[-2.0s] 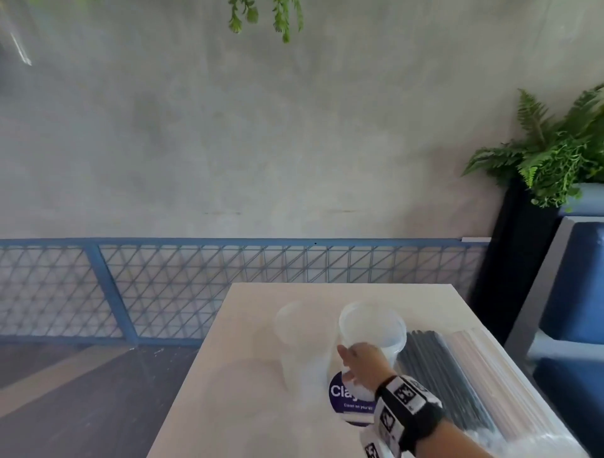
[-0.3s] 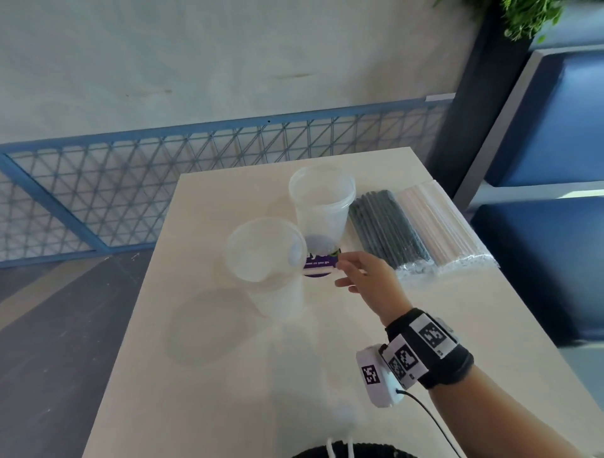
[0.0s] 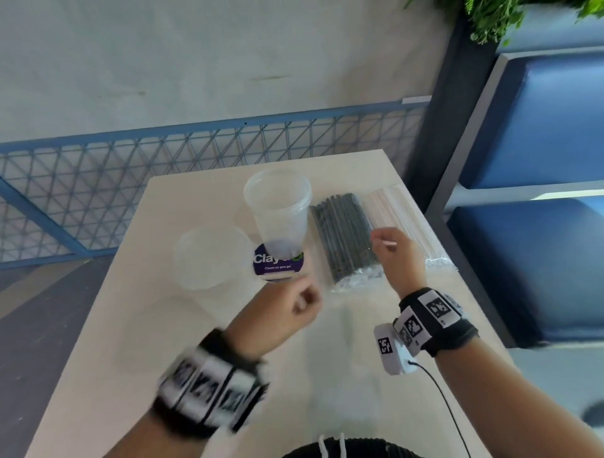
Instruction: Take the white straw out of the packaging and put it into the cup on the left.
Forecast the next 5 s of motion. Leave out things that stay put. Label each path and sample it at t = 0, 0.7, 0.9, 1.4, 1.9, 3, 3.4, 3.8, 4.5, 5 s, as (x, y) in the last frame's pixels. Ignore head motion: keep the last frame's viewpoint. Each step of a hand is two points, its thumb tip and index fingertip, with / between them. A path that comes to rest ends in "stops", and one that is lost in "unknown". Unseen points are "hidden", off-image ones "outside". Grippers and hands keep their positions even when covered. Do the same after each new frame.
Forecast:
plastic pack of white straws: (406, 225) (402, 222) (405, 226) (412, 208) (392, 256) (300, 323) (305, 329) (279, 330) (215, 340) (221, 337)

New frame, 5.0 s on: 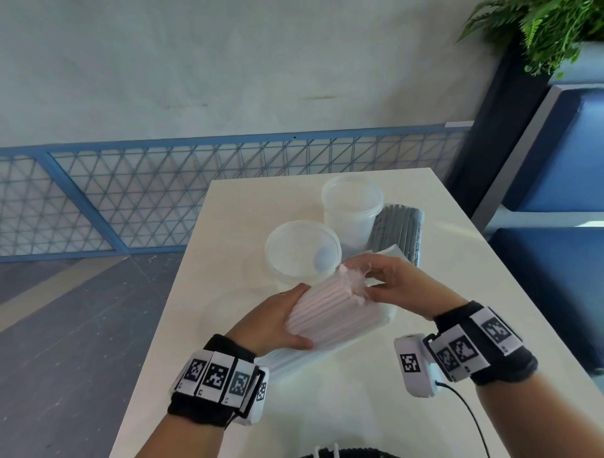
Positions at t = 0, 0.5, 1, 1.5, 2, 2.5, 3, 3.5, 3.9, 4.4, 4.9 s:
plastic pack of white straws: (323, 321) (328, 321) (326, 327) (316, 314) (313, 313) (296, 315) (285, 310) (272, 300) (258, 301) (229, 295) (231, 269)
bunch of white straws: hidden hidden hidden (356, 250) (343, 250) (321, 228) (315, 199) (303, 170) (348, 129) (392, 101) (323, 220)
left hand: (321, 345)/(318, 296) (325, 349)/(321, 298) (322, 350)/(320, 297) (311, 338)/(306, 287) (312, 337)/(305, 286) (300, 336)/(286, 287) (294, 331)/(274, 284) (280, 321)/(262, 275) (258, 323)/(239, 294) (230, 313)/(213, 292) (239, 289)/(218, 272)
right hand: (355, 290)/(341, 267) (360, 283)/(348, 287) (351, 288)/(328, 293) (361, 247)/(355, 216) (324, 266)/(336, 259) (305, 226)/(306, 230) (286, 214)/(287, 222) (270, 181)/(270, 209) (329, 111)/(324, 130) (368, 81)/(359, 102) (304, 206)/(319, 200)

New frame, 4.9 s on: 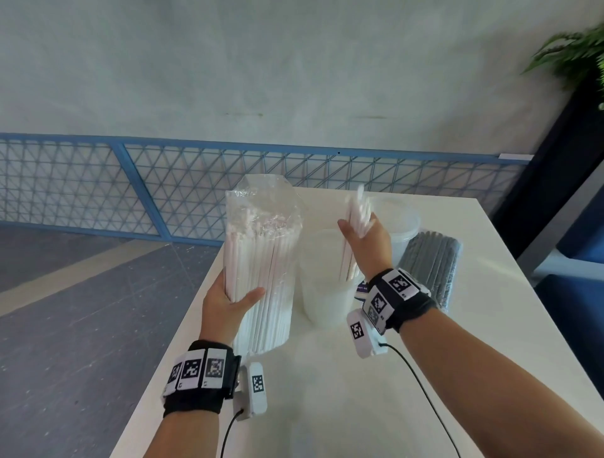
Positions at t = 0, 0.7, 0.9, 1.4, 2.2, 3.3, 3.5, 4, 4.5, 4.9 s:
plastic pack of white straws: (261, 269) (289, 277) (291, 287) (293, 295) (289, 311) (283, 321) (286, 322) (289, 318) (292, 311) (290, 310)
bunch of white straws: (355, 236) (344, 258) stops
bunch of white straws: hidden hidden hidden hidden hidden hidden hidden (323, 301) (344, 293) (346, 278)
left hand: (265, 289)/(249, 270) (290, 296)/(276, 275) (297, 309)/(284, 288) (299, 322)/(295, 279) (298, 328)/(284, 289) (291, 344)/(286, 290) (289, 343)/(286, 293) (294, 337)/(287, 288) (298, 334)/(291, 289) (294, 331)/(288, 286)
right hand: (339, 220)/(353, 217) (382, 268)/(404, 249) (365, 254)/(391, 225) (296, 310)/(321, 262) (332, 295)/(327, 283) (303, 328)/(317, 305) (301, 327)/(323, 320) (308, 317)/(327, 319) (334, 268)/(346, 282) (331, 262)/(338, 254)

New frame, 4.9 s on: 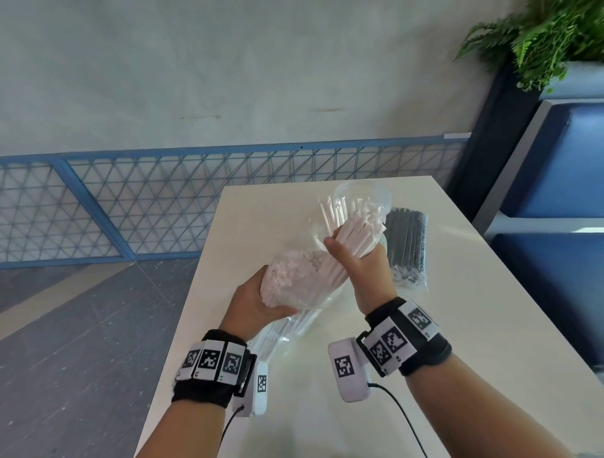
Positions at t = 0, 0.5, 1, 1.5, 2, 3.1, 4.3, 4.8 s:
bunch of white straws: (342, 253) (354, 235) (395, 205) (414, 188) (364, 238) (364, 238) hidden hidden
bunch of white straws: hidden hidden hidden hidden hidden hidden (345, 238) (378, 211)
left hand: (299, 311)/(287, 271) (301, 304)/(287, 266) (296, 303)/(280, 273) (293, 297)/(279, 273) (298, 300)/(280, 272) (296, 308)/(283, 272) (305, 298)/(293, 268) (304, 301)/(288, 274)
right hand: (327, 240)/(331, 233) (337, 219)/(343, 218) (392, 180)/(393, 187) (399, 164)/(409, 170) (359, 203)/(373, 194) (297, 295)/(319, 283) (329, 229)/(339, 221) (367, 196)/(369, 197)

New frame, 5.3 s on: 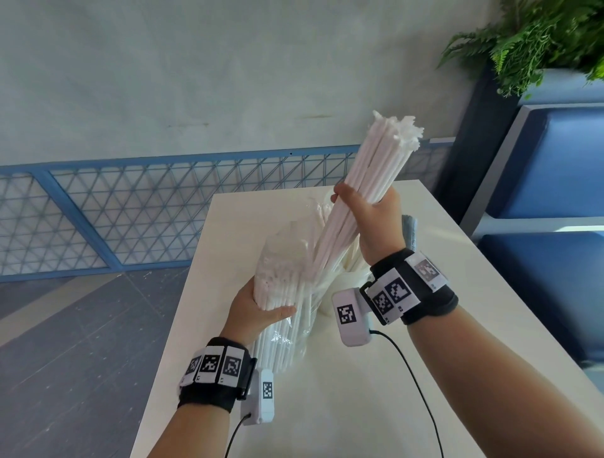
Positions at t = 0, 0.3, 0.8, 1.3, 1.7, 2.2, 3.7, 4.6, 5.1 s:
plastic pack of white straws: (283, 297) (278, 298) (275, 300) (280, 299) (282, 292) (282, 293) (280, 312) (291, 311) (284, 301)
bunch of white straws: (363, 194) (395, 179) (412, 172) (372, 208) (348, 236) (350, 235) hidden hidden hidden
bunch of white straws: hidden hidden hidden hidden hidden hidden hidden (312, 289) (339, 252)
left hand: (293, 310)/(281, 282) (289, 306)/(276, 279) (281, 296)/(268, 278) (285, 295)/(271, 275) (287, 298)/(271, 277) (285, 300)/(270, 279) (283, 311)/(273, 293) (295, 310)/(288, 289) (298, 316)/(285, 290)
right hand: (340, 186)/(342, 187) (379, 163)/(381, 164) (390, 158)/(404, 156) (351, 198)/(365, 191) (335, 222)/(341, 198) (331, 244)/(367, 202) (297, 282)/(297, 259) (291, 293)/(300, 272) (350, 216)/(343, 223)

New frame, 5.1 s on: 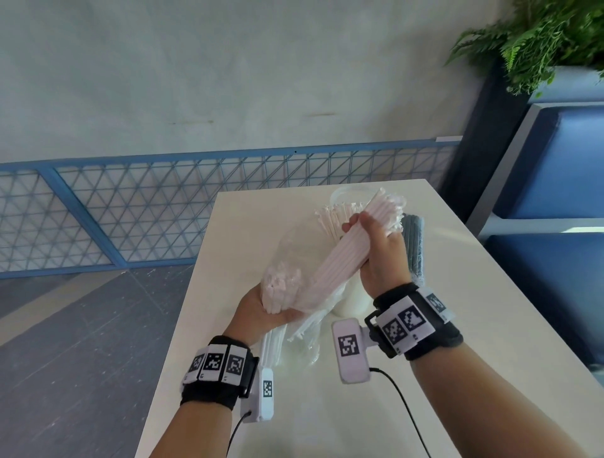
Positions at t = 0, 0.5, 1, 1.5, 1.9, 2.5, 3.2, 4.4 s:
plastic pack of white straws: (291, 302) (293, 298) (283, 295) (269, 295) (283, 297) (290, 301) (304, 315) (303, 323)
bunch of white straws: (347, 253) (361, 233) (427, 174) (420, 176) (359, 204) (353, 233) hidden hidden
left hand: (305, 318)/(291, 290) (305, 310)/(294, 285) (293, 293)/(279, 280) (273, 288)/(265, 274) (290, 296)/(284, 282) (295, 304)/(293, 288) (308, 313)/(296, 289) (327, 342)/(316, 300)
right hand: (359, 216)/(352, 224) (348, 220)/(351, 222) (416, 152)/(414, 159) (409, 152)/(416, 156) (339, 208)/(354, 193) (341, 226)/(330, 224) (311, 300)/(312, 270) (360, 254)/(344, 235)

